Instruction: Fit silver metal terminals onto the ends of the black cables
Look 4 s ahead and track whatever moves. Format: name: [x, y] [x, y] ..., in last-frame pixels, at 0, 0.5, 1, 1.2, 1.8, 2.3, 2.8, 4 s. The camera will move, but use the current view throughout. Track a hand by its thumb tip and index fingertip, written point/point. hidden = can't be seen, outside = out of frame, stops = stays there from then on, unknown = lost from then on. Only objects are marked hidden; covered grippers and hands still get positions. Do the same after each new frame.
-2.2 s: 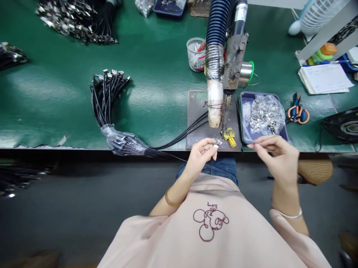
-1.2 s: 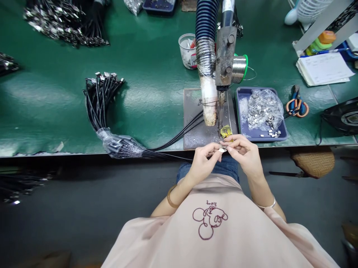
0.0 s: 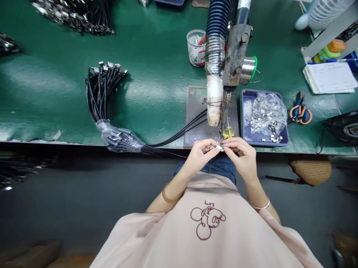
left hand: [224, 149]/[219, 152] [222, 151]/[219, 153] [223, 152]/[217, 155] [222, 148]/[219, 151] [221, 145]/[219, 148] stops

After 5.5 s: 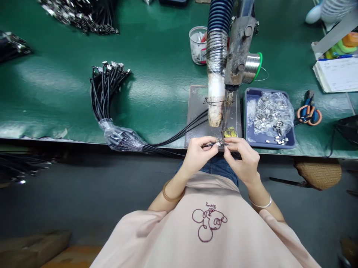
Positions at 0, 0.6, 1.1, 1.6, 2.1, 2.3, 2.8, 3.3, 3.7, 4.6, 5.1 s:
silver metal terminal: [222, 143] [224, 149] [232, 163] hidden hidden hidden hidden hidden hidden hidden hidden
silver metal terminal: hidden hidden hidden [255, 129] [226, 148] [226, 148] [225, 150] [224, 151] [223, 146] [222, 141] [228, 160]
left hand: [218, 146]/[221, 147] [222, 149]/[219, 156] [228, 168]/[228, 167] [224, 154]/[221, 155] [221, 154]/[217, 159] [220, 153]/[217, 159] [219, 153]/[217, 160] [220, 154]/[218, 161] [222, 152]/[221, 152] [221, 143]/[220, 147] [225, 163]/[222, 168]
right hand: [227, 149]/[225, 151] [228, 149]/[230, 152] [252, 133]/[251, 133] [257, 133]/[257, 134] [229, 149]/[229, 148] [229, 149]/[230, 148] [229, 150]/[229, 149] [228, 151]/[226, 150] [252, 149]/[254, 142] [227, 149]/[226, 152] [254, 152]/[255, 154]

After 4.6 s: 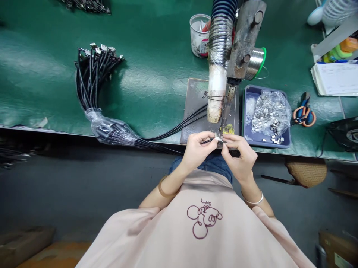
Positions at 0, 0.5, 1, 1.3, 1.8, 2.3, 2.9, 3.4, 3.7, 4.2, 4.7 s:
black cable: hidden hidden hidden [157, 137] [155, 147] [163, 152] [168, 151] [166, 150] stops
silver metal terminal: [220, 138] [225, 158] hidden hidden hidden hidden hidden hidden hidden hidden hidden
silver metal terminal: hidden hidden hidden hidden [262, 133] [258, 143] [223, 143] [223, 144] [222, 147] [217, 143] [220, 140]
left hand: [220, 141]/[218, 145] [222, 160]/[219, 165] [198, 128]/[199, 126] [192, 125]/[194, 127] [203, 172]/[206, 170] [220, 149]/[217, 149] [220, 147]/[218, 151] [219, 148]/[219, 152] [218, 150]/[222, 152] [218, 146]/[216, 148] [219, 142]/[216, 148]
right hand: [225, 146]/[224, 149] [253, 150]/[253, 152] [264, 139]/[271, 141] [260, 137]/[268, 138] [266, 136]/[267, 136] [262, 144]/[267, 148] [227, 145]/[225, 146] [226, 146]/[224, 146] [227, 148]/[224, 149] [234, 146]/[231, 145] [226, 146]/[225, 147]

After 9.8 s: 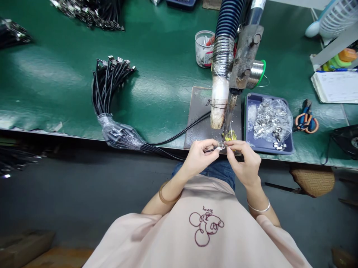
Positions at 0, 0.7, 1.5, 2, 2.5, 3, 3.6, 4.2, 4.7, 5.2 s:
silver metal terminal: [223, 147] [221, 154] [225, 155] hidden hidden hidden hidden hidden hidden hidden
silver metal terminal: hidden hidden [257, 139] [227, 149] [227, 152] [223, 152] [224, 153] [223, 148] [222, 144] [221, 145]
left hand: [219, 151]/[220, 153] [222, 155]/[219, 164] [225, 158]/[222, 158] [220, 154]/[216, 158] [220, 155]/[217, 160] [220, 155]/[220, 159] [220, 155]/[221, 159] [220, 150]/[221, 153] [221, 144]/[220, 150] [221, 145]/[218, 150]
right hand: [228, 150]/[228, 152] [225, 159]/[222, 156] [257, 142]/[261, 143] [230, 149]/[228, 154] [229, 150]/[229, 157] [225, 153]/[227, 158] [226, 153]/[227, 160] [231, 154]/[230, 153] [228, 149]/[227, 152] [227, 153]/[226, 155]

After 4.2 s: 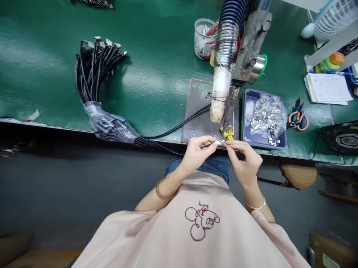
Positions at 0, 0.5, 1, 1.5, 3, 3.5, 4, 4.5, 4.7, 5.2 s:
black cable: [173, 130] [173, 130] [173, 130] [173, 130] [163, 150] stops
silver metal terminal: [222, 142] [221, 138] [220, 139] [220, 166] hidden hidden hidden hidden hidden hidden
silver metal terminal: hidden hidden hidden hidden [229, 140] [222, 143] [222, 145] [223, 150] [221, 147] [221, 145]
left hand: [219, 144]/[219, 148] [221, 138]/[219, 144] [220, 139]/[217, 145] [216, 166]/[216, 170] [217, 147]/[213, 147] [223, 150]/[219, 151] [221, 150]/[217, 153] [219, 153]/[223, 155] [216, 150]/[221, 152] [220, 148]/[219, 150]

